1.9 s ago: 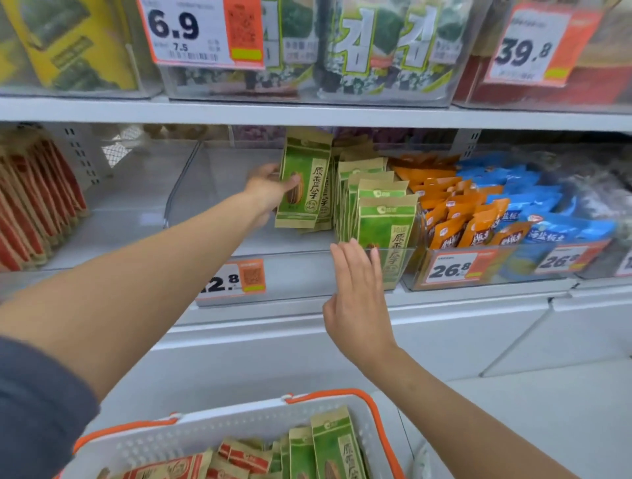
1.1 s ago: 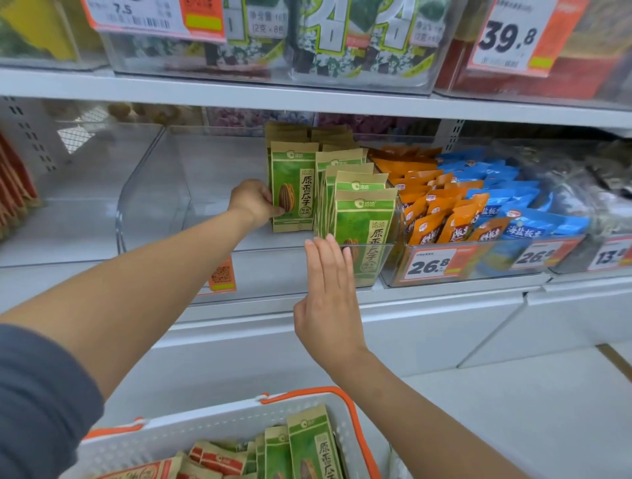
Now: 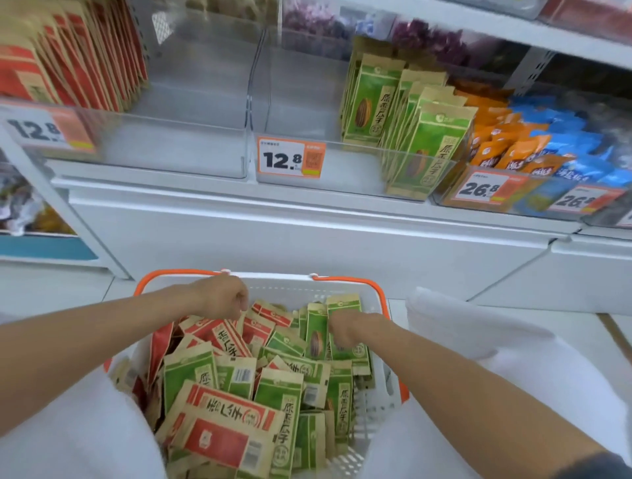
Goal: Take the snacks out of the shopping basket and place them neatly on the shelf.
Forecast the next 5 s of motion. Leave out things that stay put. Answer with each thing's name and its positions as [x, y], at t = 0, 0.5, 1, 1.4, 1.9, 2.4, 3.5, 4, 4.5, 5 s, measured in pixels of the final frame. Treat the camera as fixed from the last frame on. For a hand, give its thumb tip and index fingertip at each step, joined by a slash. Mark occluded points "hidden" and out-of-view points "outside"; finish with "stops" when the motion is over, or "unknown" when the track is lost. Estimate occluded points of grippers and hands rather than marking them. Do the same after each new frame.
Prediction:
green sunflower seed packet: hidden [287, 360] [301, 296] [307, 285] [292, 283] [323, 168] [381, 104] [379, 97] stops
green sunflower seed packet: [347, 334] [347, 334] [347, 334] [347, 334] [347, 334] [347, 334] [347, 334] [347, 334] [347, 334] [319, 340]
left hand: [235, 312]/[244, 316] [247, 311]/[254, 309] [260, 302]/[268, 272] [277, 282]/[280, 278] [289, 246]/[283, 250] [305, 167]/[309, 153] [360, 114]/[350, 101] [350, 118]/[338, 106] [268, 266]/[268, 261] [269, 285]/[270, 282]
right hand: [344, 340]/[342, 342] [313, 364]/[311, 356] [326, 280]/[325, 288] [328, 295]/[314, 301] [307, 284]/[304, 278] [376, 176]/[374, 163] [383, 184]/[391, 146] [386, 190]/[387, 148] [334, 294]/[332, 291] [329, 338]/[332, 334]

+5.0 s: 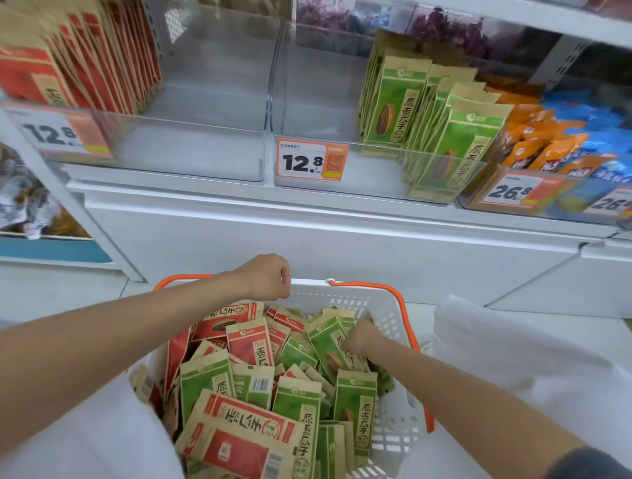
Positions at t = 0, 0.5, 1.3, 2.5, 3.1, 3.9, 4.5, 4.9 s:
green sunflower seed packet: [336, 346] [325, 254] [391, 87] [383, 129] stops
green sunflower seed packet: [354, 412] [354, 412] [354, 412] [354, 412] [354, 412] [318, 299] [368, 114] [391, 124]
left hand: [288, 292]/[288, 288] [317, 259]/[319, 254] [379, 87]/[371, 80] [368, 147]/[368, 145] [277, 304]/[274, 303] [303, 306]/[306, 293] [338, 129]/[342, 122] [374, 126]/[361, 121]
right hand: [347, 345]/[349, 340] [340, 250]/[339, 247] [421, 195]/[429, 157] [383, 229]/[370, 194] [365, 333]/[368, 340] [329, 267]/[327, 275] [408, 203]/[407, 163] [402, 196]/[401, 161]

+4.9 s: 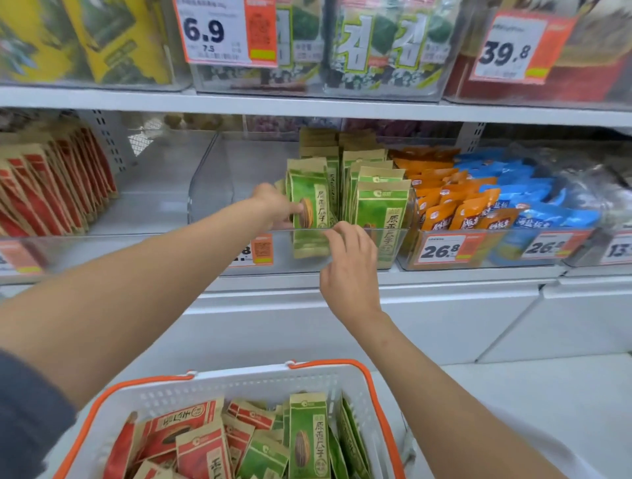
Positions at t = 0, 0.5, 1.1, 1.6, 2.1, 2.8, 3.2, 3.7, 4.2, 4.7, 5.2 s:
green sunflower seed packet: [309, 207] [323, 209] [325, 207] [329, 202] [326, 202] [322, 206] stops
green sunflower seed packet: [308, 438] [308, 438] [308, 438] [308, 438] [308, 438] [308, 438] [308, 438] [308, 439] [308, 440] [274, 360] [317, 162]
left hand: [304, 207]/[292, 204] [313, 213]/[307, 200] [327, 233]/[297, 174] [321, 232]/[311, 197] [327, 210]/[320, 197] [283, 214]/[284, 210] [233, 385]/[232, 384] [215, 427]/[218, 429] [220, 440]/[222, 443] [260, 368]/[262, 360] [302, 174]/[298, 156]
right hand: [335, 270]/[328, 237] [337, 284]/[326, 255] [337, 284]/[324, 260] [335, 285]/[323, 265] [334, 283]/[323, 270] [334, 296]/[319, 279] [298, 378]/[290, 367] [312, 430]/[320, 425] [304, 433]/[314, 426] [282, 350]/[280, 348] [332, 170]/[326, 112]

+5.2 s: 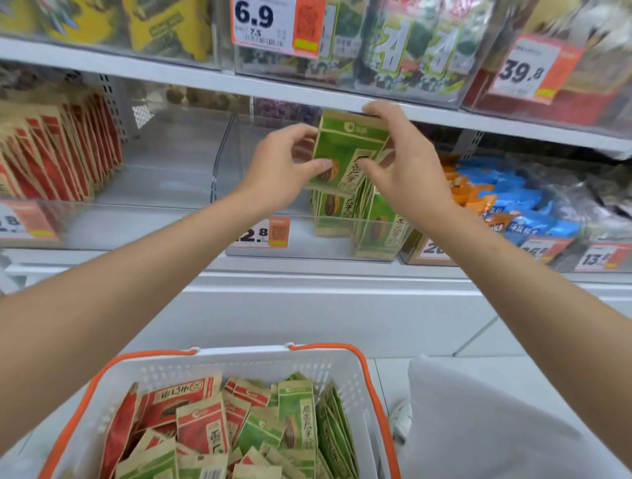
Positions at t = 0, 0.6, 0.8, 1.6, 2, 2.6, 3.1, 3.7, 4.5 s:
green sunflower seed packet: [347, 154] [341, 200] [341, 200] [342, 200] [342, 200] [342, 200] [342, 200] hidden hidden
green sunflower seed packet: hidden hidden hidden hidden hidden [267, 375] [270, 331] [341, 175] [343, 200]
left hand: [330, 164]/[328, 147] [329, 206]/[319, 201] [330, 206]/[321, 205] [228, 397]/[223, 405] [222, 408]/[220, 412] [267, 381]/[271, 366] [252, 327]/[245, 311] [326, 182]/[320, 164] [331, 205]/[323, 189]
right hand: [362, 162]/[364, 108] [362, 175]/[361, 158] [362, 177]/[364, 152] [303, 404]/[306, 406] [295, 467]/[296, 468] [288, 326]/[287, 333] [318, 344]/[316, 321] [351, 172]/[367, 129] [357, 189]/[366, 167]

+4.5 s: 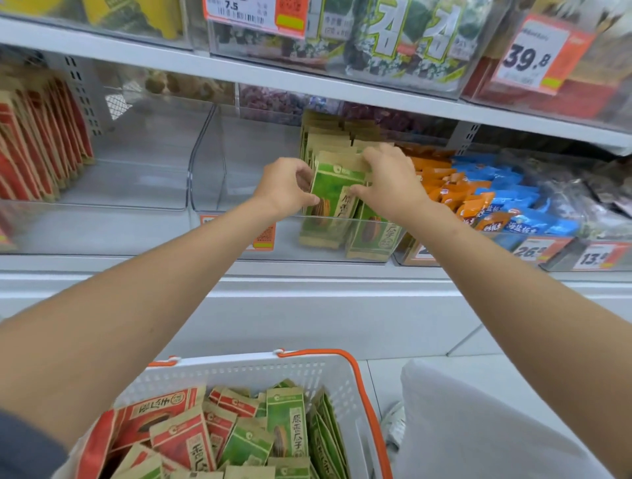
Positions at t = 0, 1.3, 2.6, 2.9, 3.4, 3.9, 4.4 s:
green sunflower seed packet: [334, 198] [323, 232] [323, 232] [323, 232] hidden hidden hidden
green sunflower seed packet: [286, 424] [286, 424] [288, 332] [339, 162] [338, 203] [333, 208] [334, 209]
left hand: [321, 204]/[313, 186] [202, 425]/[211, 421] [282, 350]/[283, 325] [322, 186]/[316, 165] [332, 206]/[316, 187] [338, 207]/[314, 186] [300, 185]/[308, 189]
right hand: [349, 186]/[359, 161] [299, 418]/[296, 407] [307, 308]/[304, 293] [355, 147]/[364, 126] [363, 177]/[356, 158] [345, 179]/[348, 169] [366, 192]/[357, 153]

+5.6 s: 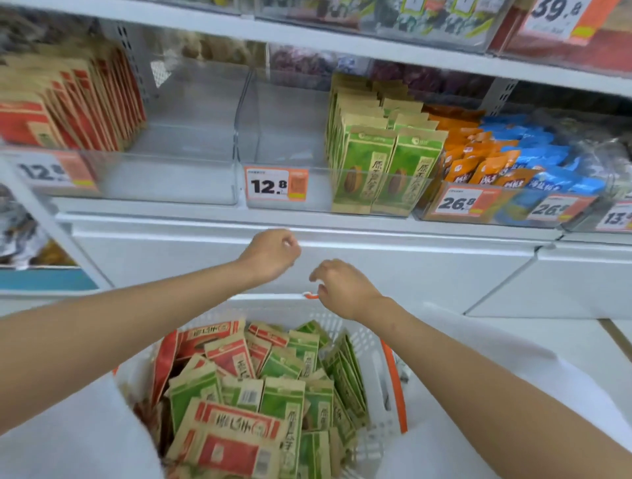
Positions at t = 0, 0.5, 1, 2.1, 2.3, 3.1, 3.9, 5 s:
green sunflower seed packet: hidden [342, 375] [306, 332] [347, 204] [388, 108] [370, 142] [360, 165] [367, 169]
left hand: [296, 248]/[297, 258] [261, 331]/[259, 342] [312, 342]/[302, 307] [325, 212]/[325, 194] [363, 129]/[362, 112] [348, 95]/[381, 131] [344, 139]/[356, 152] [349, 110]/[377, 135]
right hand: [322, 285]/[311, 277] [340, 373]/[343, 331] [319, 294]/[322, 283] [353, 193]/[357, 180] [394, 95]/[404, 79] [380, 121]/[381, 107] [368, 145]/[369, 137] [396, 174]/[402, 128]

